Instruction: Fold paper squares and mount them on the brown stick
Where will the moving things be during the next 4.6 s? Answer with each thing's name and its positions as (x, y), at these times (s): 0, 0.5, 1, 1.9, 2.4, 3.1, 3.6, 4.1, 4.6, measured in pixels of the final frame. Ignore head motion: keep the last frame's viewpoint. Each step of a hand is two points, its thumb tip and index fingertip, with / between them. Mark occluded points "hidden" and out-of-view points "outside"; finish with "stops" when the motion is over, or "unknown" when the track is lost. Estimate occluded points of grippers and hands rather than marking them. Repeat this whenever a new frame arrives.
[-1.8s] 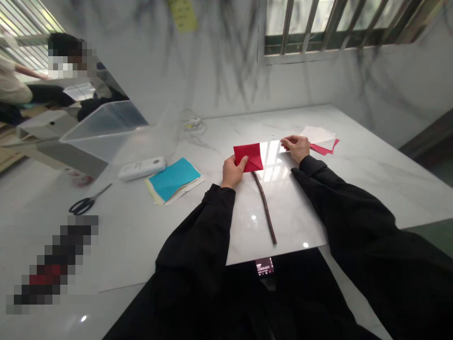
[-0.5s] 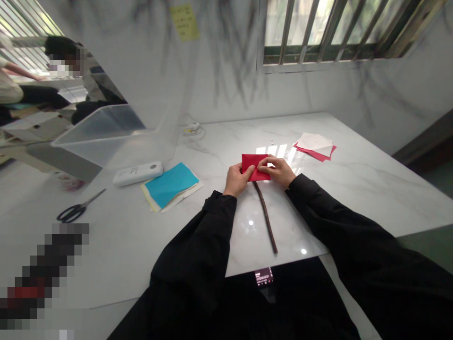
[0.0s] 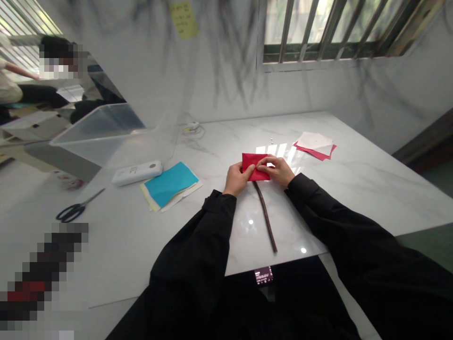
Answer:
red folded paper square: (256, 167) (256, 166) (257, 166) (258, 165) (273, 153) (269, 165) (275, 166) (274, 167) (270, 166)
brown stick: (265, 213) (265, 213) (265, 213) (265, 213) (264, 207) (237, 199) (240, 203) stops
left hand: (256, 164)/(255, 167) (257, 164)/(255, 165) (257, 164)/(255, 161) (255, 160)/(255, 162) (257, 173)/(250, 159) (257, 165)/(258, 161) (262, 173)/(263, 167) stops
right hand: (257, 167)/(257, 168) (256, 167)/(258, 165) (257, 166)/(262, 144) (258, 166)/(256, 160) (273, 153)/(269, 153) (269, 166)/(268, 163) (271, 168)/(272, 164) (271, 168)/(272, 165) (269, 167)/(268, 163)

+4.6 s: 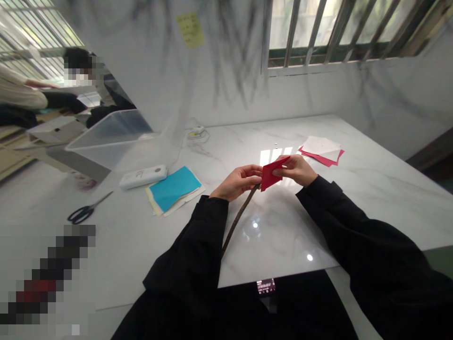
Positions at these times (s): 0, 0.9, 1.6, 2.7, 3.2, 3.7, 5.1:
red folded paper square: (273, 173) (274, 164) (269, 162) (257, 151) stops
brown stick: (239, 213) (241, 208) (243, 210) (246, 202) stops
small metal pin: hidden hidden (269, 161) (257, 151) stops
left hand: (263, 180)/(265, 172) (262, 183)/(263, 175) (260, 180)/(260, 172) (253, 170)/(250, 164) stops
right hand: (272, 174)/(272, 169) (273, 165)/(273, 158) (273, 159)/(272, 155) (265, 165)/(263, 171) (264, 168)/(263, 163) (264, 173)/(261, 167) (271, 174)/(265, 165)

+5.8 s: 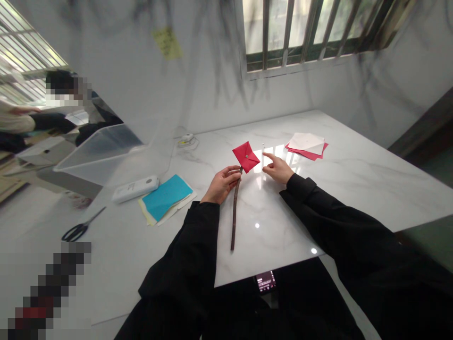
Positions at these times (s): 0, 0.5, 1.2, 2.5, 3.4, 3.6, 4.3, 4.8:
red folded paper square: (246, 157) (246, 155) (247, 157) (233, 162) (233, 166) (233, 166) (234, 165) (238, 160)
brown stick: (235, 206) (234, 206) (233, 207) (261, 209) (259, 215) (257, 214) (248, 218) (247, 218)
small metal pin: (246, 157) (246, 155) (249, 157) (233, 161) (233, 166) (233, 166) (235, 165) (239, 160)
left hand: (243, 175)/(241, 169) (242, 174)/(239, 168) (243, 175)/(241, 169) (229, 162)/(230, 164) (230, 164)/(234, 165) (230, 164)/(233, 166) (230, 163)/(231, 167) (226, 164)/(226, 163)
right hand: (264, 169)/(259, 160) (261, 174)/(256, 168) (265, 173)/(263, 178) (247, 198)/(247, 204) (241, 172)/(242, 171) (241, 171)/(243, 171) (242, 171)/(244, 171) (245, 164)/(247, 165)

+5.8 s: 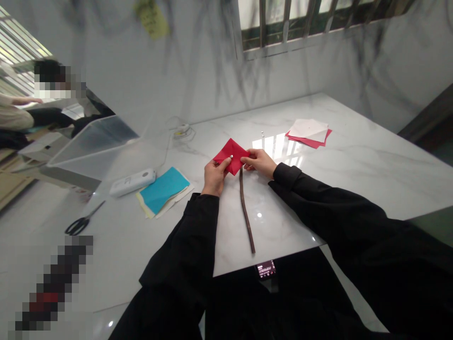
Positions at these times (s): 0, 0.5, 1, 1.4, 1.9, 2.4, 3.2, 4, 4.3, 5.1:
red folded paper square: (231, 157) (235, 159) (236, 162) (235, 162) (235, 162) (236, 162) (236, 162) (238, 161) (237, 163) (240, 153)
right hand: (239, 160)/(241, 159) (238, 162)/(235, 157) (240, 162)/(239, 161) (242, 164)/(240, 164) (242, 176)/(250, 181) (265, 210)/(265, 212) (262, 218)/(260, 222) (261, 147)/(261, 146) (242, 157)/(244, 148) (245, 159)/(247, 142)

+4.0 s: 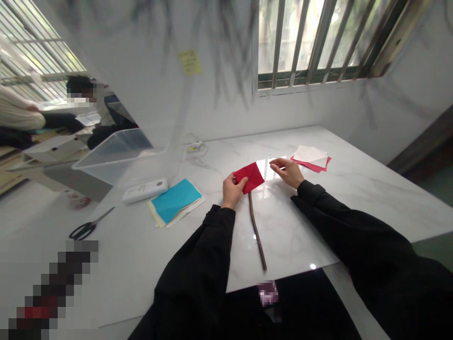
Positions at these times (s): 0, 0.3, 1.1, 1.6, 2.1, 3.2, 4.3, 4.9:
red folded paper square: (249, 178) (249, 179) (254, 170) (250, 168) (251, 170) (253, 177) (248, 181) (208, 194)
left hand: (249, 177)/(244, 174) (241, 175)/(239, 170) (247, 178)/(244, 171) (240, 173)/(231, 175) (244, 179)/(240, 171) (237, 174)/(237, 167) (234, 174)/(239, 169) unknown
right hand: (271, 166)/(270, 166) (254, 174)/(255, 166) (257, 176)/(259, 161) (268, 172)/(262, 170) (267, 175)/(259, 165) (263, 177)/(257, 168) (261, 184)/(252, 172) (260, 174)/(257, 168)

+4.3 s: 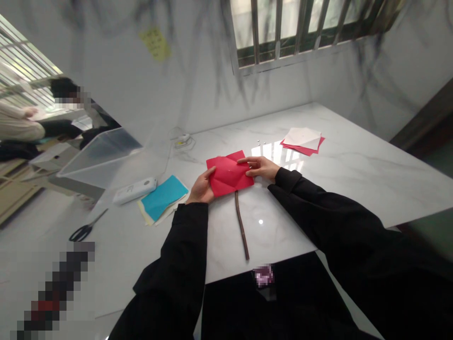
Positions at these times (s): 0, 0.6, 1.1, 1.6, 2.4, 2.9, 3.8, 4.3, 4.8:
red folded paper square: (230, 174) (191, 190) (162, 203) (161, 202) stops
right hand: (246, 175)/(237, 163) (245, 165)/(242, 158) (245, 165)/(243, 159) (245, 165)/(243, 159) (253, 162)/(251, 160) (296, 154)/(299, 139) (304, 149)/(305, 149) (303, 150)/(304, 149) (311, 140)/(309, 141)

